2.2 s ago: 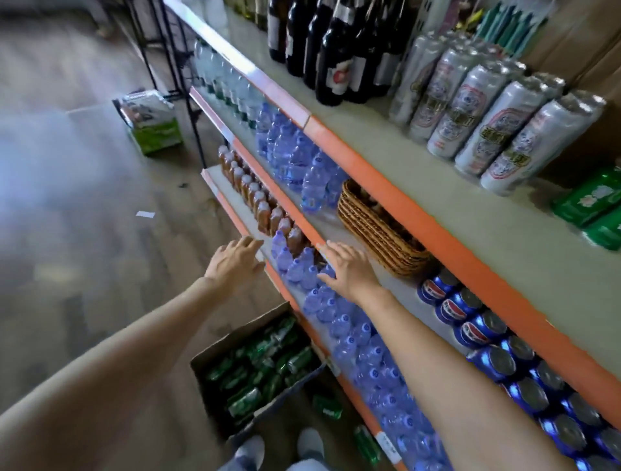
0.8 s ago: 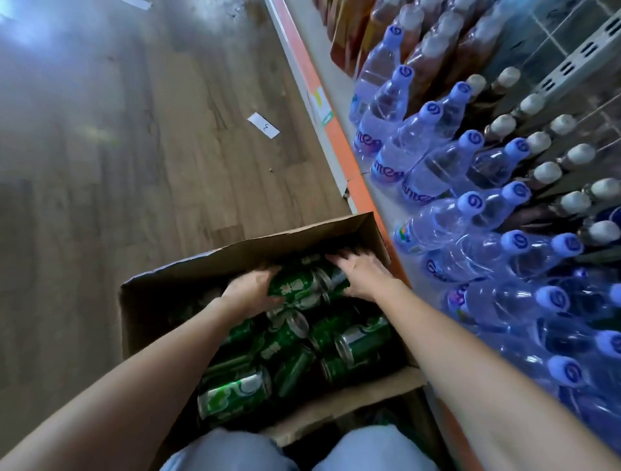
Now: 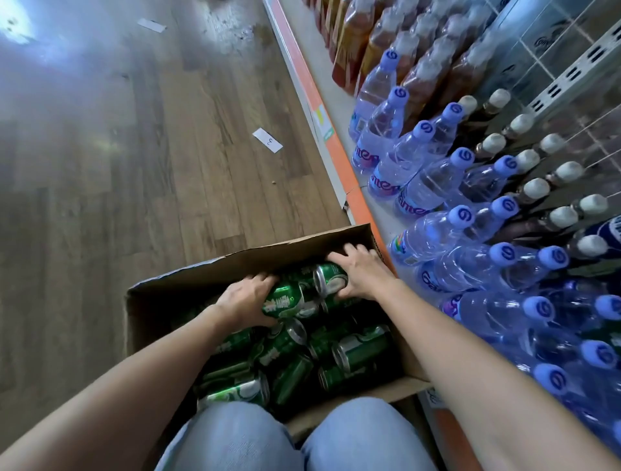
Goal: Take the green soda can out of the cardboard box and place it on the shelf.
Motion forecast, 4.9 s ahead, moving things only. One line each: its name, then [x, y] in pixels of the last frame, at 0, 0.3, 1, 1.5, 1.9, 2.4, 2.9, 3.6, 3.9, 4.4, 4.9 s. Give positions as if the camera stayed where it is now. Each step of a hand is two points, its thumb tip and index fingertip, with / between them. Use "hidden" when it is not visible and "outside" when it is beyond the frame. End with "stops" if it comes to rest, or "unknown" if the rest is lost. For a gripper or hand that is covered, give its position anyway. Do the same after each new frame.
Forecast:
green soda can: [282, 299] [268, 305] hidden hidden hidden hidden hidden hidden hidden hidden hidden
green soda can: [332, 280] [349, 297] hidden hidden hidden hidden hidden hidden hidden hidden hidden
left hand: [281, 321]/[278, 274] [267, 333]/[264, 273] unknown
right hand: [335, 293]/[328, 255] [352, 310]/[337, 262] unknown

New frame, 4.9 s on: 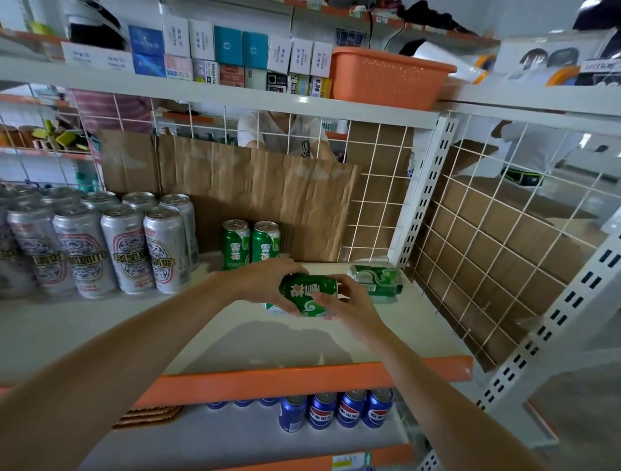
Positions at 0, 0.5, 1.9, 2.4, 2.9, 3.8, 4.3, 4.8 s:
green soda can: [306, 294] [316, 293] [331, 266] [327, 273] [317, 292] [301, 267] [291, 256] [292, 253]
left hand: [302, 311]/[311, 276] [305, 316]/[305, 284] [337, 306]/[334, 283] [340, 317]/[321, 284] [331, 278]/[338, 253] [312, 257]/[313, 245] [301, 247]/[300, 238] [303, 242]/[298, 234]
right hand: [312, 296]/[319, 285] [328, 282]/[333, 265] [338, 265]/[339, 240] [327, 293]/[333, 264] [318, 314]/[327, 278] [332, 313]/[347, 282] [320, 314]/[336, 286] [330, 313]/[336, 288]

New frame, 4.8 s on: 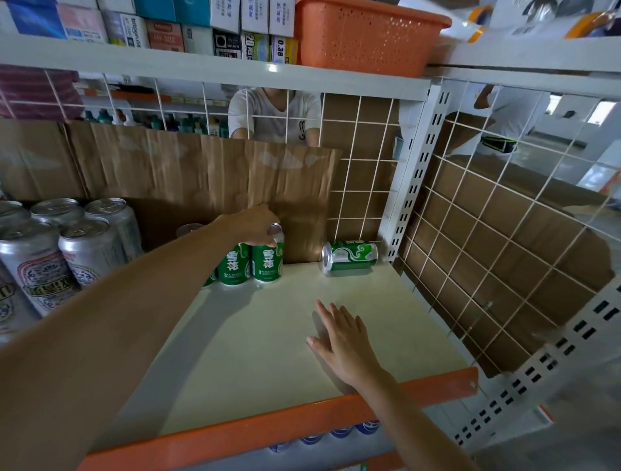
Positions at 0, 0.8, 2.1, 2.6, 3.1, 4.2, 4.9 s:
green soda can: [349, 255] [349, 255] [344, 253] [344, 266] [335, 324] [311, 337] [322, 336]
left hand: [277, 246]/[270, 236] [280, 263]/[285, 247] [286, 331]/[280, 299] [287, 332]/[280, 301] [288, 339]/[290, 315] [288, 342]/[287, 314] [315, 363]/[316, 327]
right hand: [313, 338]/[319, 297] [307, 338]/[321, 298] [347, 270]/[342, 237] [348, 284]/[344, 249] [336, 336]/[330, 291] [327, 324]/[333, 302] [317, 318]/[326, 265]

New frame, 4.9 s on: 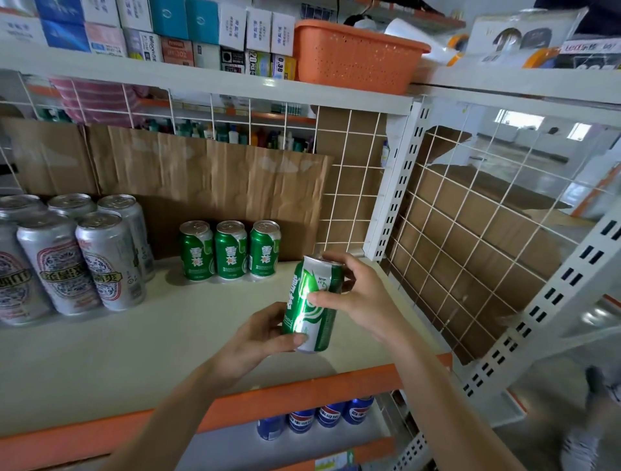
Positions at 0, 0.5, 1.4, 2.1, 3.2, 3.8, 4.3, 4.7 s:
green soda can: [312, 303] [305, 293] [314, 292] [310, 295] [301, 264] [295, 252] stops
left hand: [307, 339]/[307, 312] [314, 330]/[298, 306] [321, 341]/[312, 308] [320, 343]/[302, 315] [253, 329]/[242, 309] [248, 334]/[240, 324] [249, 333]/[241, 321] [249, 329]/[242, 315]
right hand: [309, 299]/[317, 255] [319, 282]/[321, 269] [321, 292]/[318, 270] [308, 290]/[310, 252] [299, 265]/[309, 242] [295, 255]/[302, 232] [294, 252]/[299, 229] [291, 257]/[312, 227]

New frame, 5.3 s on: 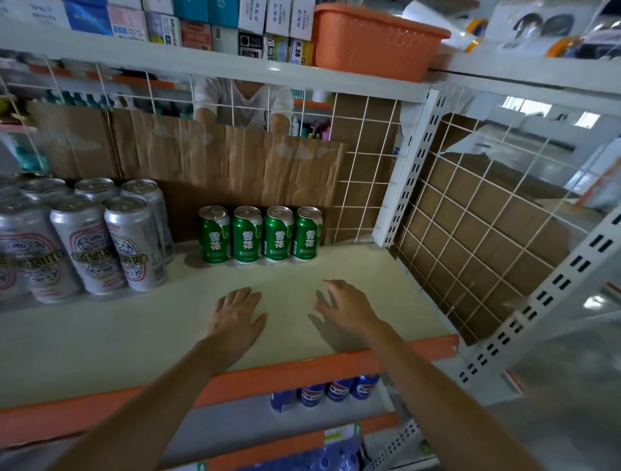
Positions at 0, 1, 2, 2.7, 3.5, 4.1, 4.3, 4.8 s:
left hand: [268, 309]/[260, 288] [263, 394]/[246, 354] outside outside outside outside outside outside
right hand: [314, 300]/[322, 278] [335, 384]/[331, 339] outside outside outside outside outside outside

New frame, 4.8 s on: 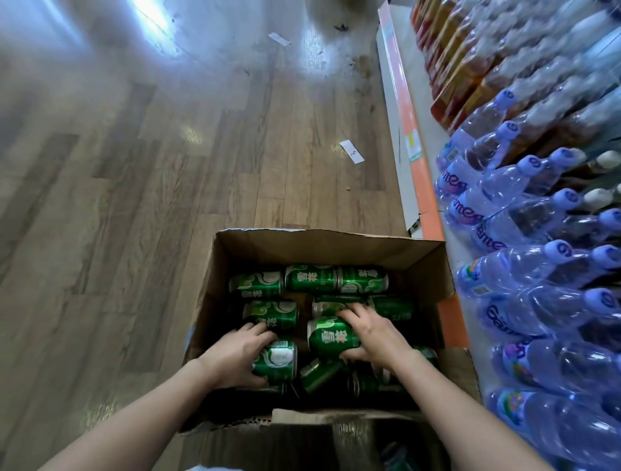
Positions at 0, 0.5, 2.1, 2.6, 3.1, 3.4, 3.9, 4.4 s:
green soda can: [335, 336] [398, 343] hidden hidden hidden hidden hidden hidden
left hand: [272, 379]/[280, 330] [271, 383]/[286, 297] unknown
right hand: [338, 351]/[337, 307] [400, 379]/[397, 301] unknown

